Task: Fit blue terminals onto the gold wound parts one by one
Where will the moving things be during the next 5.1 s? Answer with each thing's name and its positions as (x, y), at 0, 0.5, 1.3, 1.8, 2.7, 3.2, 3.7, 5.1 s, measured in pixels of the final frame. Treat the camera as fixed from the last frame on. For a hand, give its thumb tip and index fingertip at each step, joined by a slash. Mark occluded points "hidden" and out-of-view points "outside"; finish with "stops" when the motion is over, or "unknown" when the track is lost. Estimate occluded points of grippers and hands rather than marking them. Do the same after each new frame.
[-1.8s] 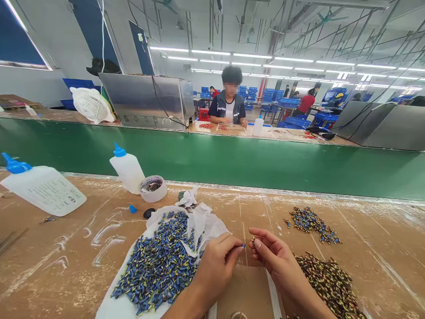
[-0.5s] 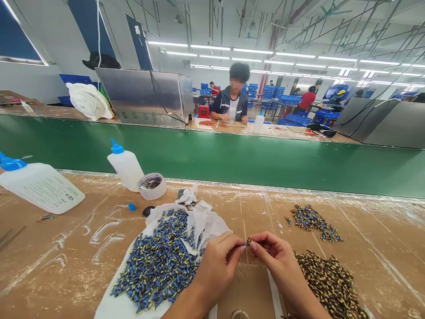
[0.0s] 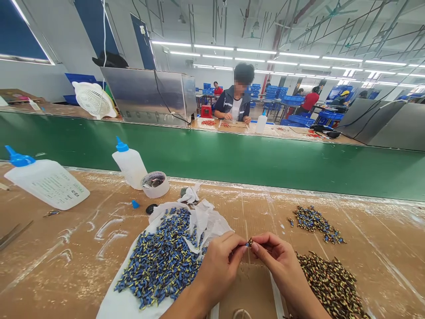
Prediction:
blue terminal: (246, 245) (246, 245) (241, 255) (239, 251) stops
gold wound part: (250, 242) (250, 243) (245, 252) (242, 248) (242, 246) stops
left hand: (244, 247)/(250, 252) (245, 247)/(250, 255) (235, 256)/(238, 261) (233, 252)/(236, 257) (237, 250)/(238, 259) (238, 250)/(240, 258) (240, 249)/(244, 257) (238, 249)/(238, 258)
right hand: (253, 245)/(251, 244) (253, 246)/(251, 247) (245, 254)/(247, 260) (244, 250)/(245, 255) (244, 248)/(242, 251) (246, 250)/(244, 251) (249, 253)/(245, 249) (246, 248)/(245, 254)

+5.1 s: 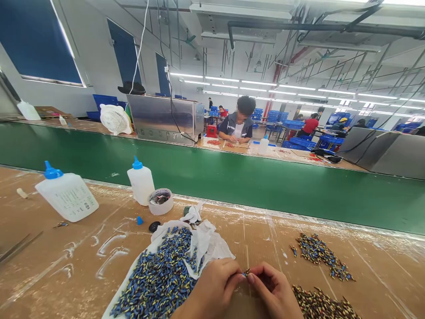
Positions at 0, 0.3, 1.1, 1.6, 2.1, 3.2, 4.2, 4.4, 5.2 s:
left hand: (241, 276)/(241, 286) (242, 281)/(243, 288) (246, 276)/(248, 290) (245, 282)/(246, 294) (245, 276)/(246, 291) (245, 272)/(245, 287) (249, 279)/(248, 295) (250, 284)/(250, 295) (196, 260)/(202, 259)
right hand: (249, 275)/(248, 283) (250, 279)/(249, 287) (253, 277)/(252, 283) (251, 280)/(254, 294) (253, 274)/(253, 285) (253, 271)/(251, 279) (257, 273)/(253, 282) (251, 278)/(249, 283) (303, 242)/(301, 240)

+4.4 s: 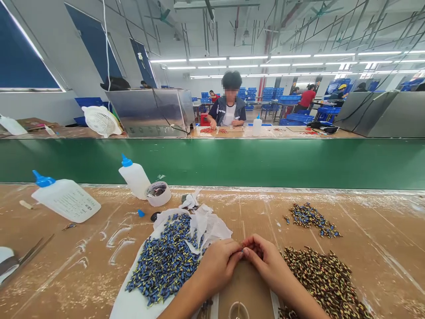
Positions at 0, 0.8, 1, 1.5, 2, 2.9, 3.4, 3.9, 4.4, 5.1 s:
thin wooden glue stick: hidden hidden hidden hidden hidden (240, 308) (243, 299) (247, 291) (250, 283) (250, 250)
left hand: (242, 253)/(243, 262) (193, 241)/(199, 240) (194, 237)/(199, 240) (199, 223)/(198, 230) (233, 241)/(232, 244) (232, 245)/(237, 243) (232, 247)/(235, 246) (236, 252)/(239, 251) (243, 261)/(247, 260) (246, 264)/(247, 263)
right hand: (243, 249)/(242, 253) (291, 212)/(290, 211) (287, 215)/(285, 214) (280, 219)/(277, 219) (255, 237)/(253, 237) (242, 317)/(241, 306) outside (234, 316)/outside (246, 270)/(248, 275) (251, 247)/(250, 249)

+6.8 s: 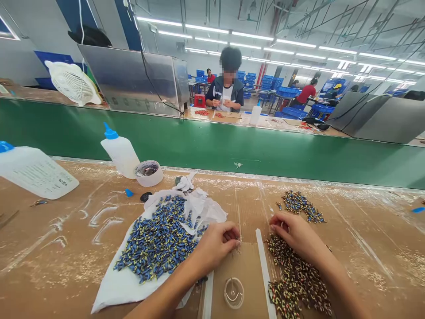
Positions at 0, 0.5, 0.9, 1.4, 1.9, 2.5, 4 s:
gold wound part: hidden hidden hidden hidden (249, 225) (244, 227) (243, 232)
left hand: (239, 244)/(241, 243) (235, 245)/(238, 244) (234, 241)/(236, 240) (231, 229)/(233, 229) (235, 232)/(237, 232) (238, 227)/(241, 232) (232, 232)/(235, 242)
right hand: (272, 225)/(271, 230) (265, 230)/(255, 233) (261, 230)/(257, 234) (272, 228)/(267, 231) (251, 226)/(249, 226) (246, 231)/(244, 231) (244, 234)/(246, 240)

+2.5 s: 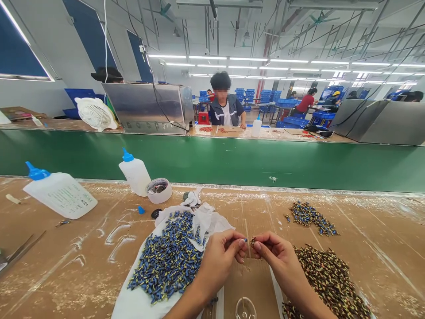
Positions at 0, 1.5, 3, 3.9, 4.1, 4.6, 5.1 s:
blue terminal: (246, 240) (249, 248) (250, 239) (248, 242) (247, 242) (247, 247) (248, 249)
left hand: (246, 240)/(250, 246) (241, 247)/(245, 256) (253, 244)/(255, 249) (251, 245)/(247, 259) (247, 247)/(246, 257) (243, 250)/(245, 260) (243, 251)/(245, 264)
right hand: (255, 244)/(254, 245) (253, 248)/(256, 254) (258, 239)/(256, 240) (253, 239)/(256, 245) (253, 243)/(256, 247) (254, 244)/(255, 249) (253, 247)/(254, 257)

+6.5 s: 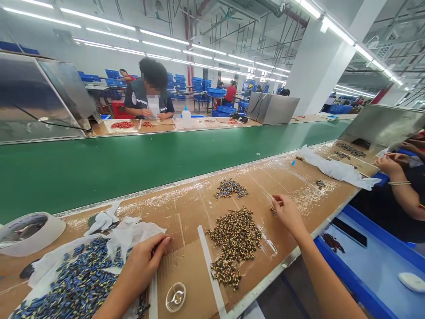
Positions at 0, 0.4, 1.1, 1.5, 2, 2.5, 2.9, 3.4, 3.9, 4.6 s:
thin wooden glue stick: (175, 293) (175, 293) (175, 293) (175, 293) (175, 293) (175, 293) (175, 297) (175, 301) (175, 306) (173, 308)
blue terminal: hidden hidden hidden (184, 237) (189, 248) hidden hidden hidden hidden hidden
gold wound part: (273, 211) (273, 211) (273, 211) (273, 211) (180, 242) (175, 243) (171, 244) (171, 244) hidden hidden
left hand: (172, 240)/(172, 248) (173, 243)/(170, 257) (163, 246)/(160, 262) (166, 246)/(161, 262) (169, 248)/(173, 252) (189, 248)/(189, 247) (161, 252)/(162, 254) (156, 259)/(161, 256) (175, 259)/(180, 255) (180, 258)/(184, 254)
right hand: (270, 201)/(268, 198) (270, 208)/(266, 209) (190, 235)/(181, 230) (191, 231)/(184, 228) (193, 232)/(190, 236) (196, 223)/(195, 227) (191, 230)/(190, 235) (181, 245)/(182, 250) (177, 306)/(173, 302) (169, 308)/(174, 311)

